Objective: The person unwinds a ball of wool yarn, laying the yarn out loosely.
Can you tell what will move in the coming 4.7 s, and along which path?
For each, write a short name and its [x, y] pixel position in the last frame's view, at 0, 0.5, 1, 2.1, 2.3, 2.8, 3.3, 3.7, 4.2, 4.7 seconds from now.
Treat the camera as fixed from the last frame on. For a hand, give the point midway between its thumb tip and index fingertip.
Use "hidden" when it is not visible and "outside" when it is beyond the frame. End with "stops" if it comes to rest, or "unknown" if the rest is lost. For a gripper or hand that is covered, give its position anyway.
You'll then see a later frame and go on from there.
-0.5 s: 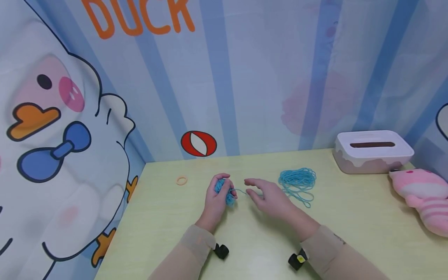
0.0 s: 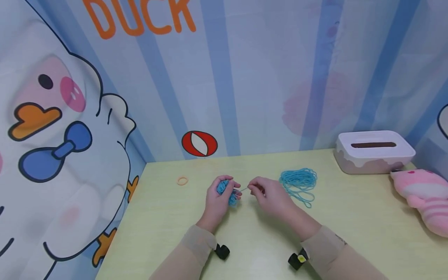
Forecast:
right hand: [247, 185] [277, 176] [300, 171] [294, 180] [267, 182] [243, 190] [268, 178] [291, 174] [308, 177] [305, 184]

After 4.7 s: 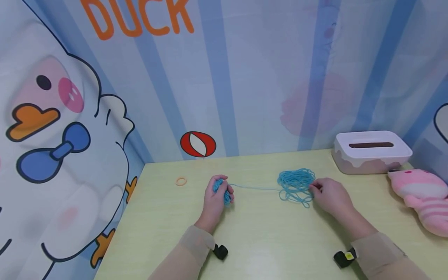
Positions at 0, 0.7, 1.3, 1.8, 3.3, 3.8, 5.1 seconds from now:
right hand: [303, 184] [239, 183] [254, 181] [280, 177] [300, 178] [239, 185] [300, 177]

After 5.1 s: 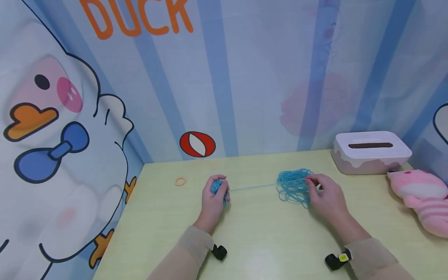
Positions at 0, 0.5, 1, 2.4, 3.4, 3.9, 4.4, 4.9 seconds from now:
right hand: [299, 178] [307, 184] [306, 178] [265, 184] [307, 185] [303, 181] [243, 190] [243, 192]

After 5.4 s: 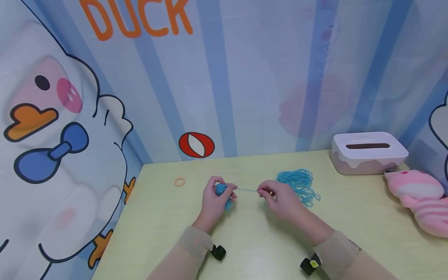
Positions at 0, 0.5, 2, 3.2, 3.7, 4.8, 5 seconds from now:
right hand: [255, 189] [271, 184] [307, 185] [238, 193] [254, 190] [279, 187] [282, 186]

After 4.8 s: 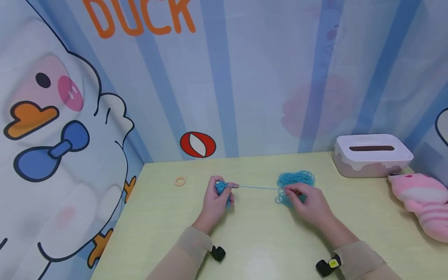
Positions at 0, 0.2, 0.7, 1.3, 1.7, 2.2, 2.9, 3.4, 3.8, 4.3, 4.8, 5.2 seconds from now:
left hand: [228, 180] [226, 177] [225, 176] [219, 171] [223, 172] [228, 174] [229, 176] [225, 176] [226, 178] [220, 180] [223, 177] [224, 178]
right hand: [281, 188] [284, 188] [296, 185] [309, 183] [308, 185] [262, 184] [243, 189] [268, 187] [288, 183] [307, 183] [306, 186] [257, 184]

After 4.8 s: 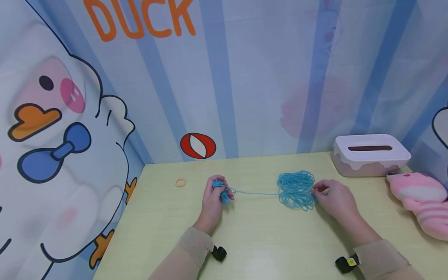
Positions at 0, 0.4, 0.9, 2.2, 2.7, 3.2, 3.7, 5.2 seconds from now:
right hand: [306, 186] [257, 185] [243, 189] [300, 177] [307, 183] [301, 180] [240, 186] [283, 183]

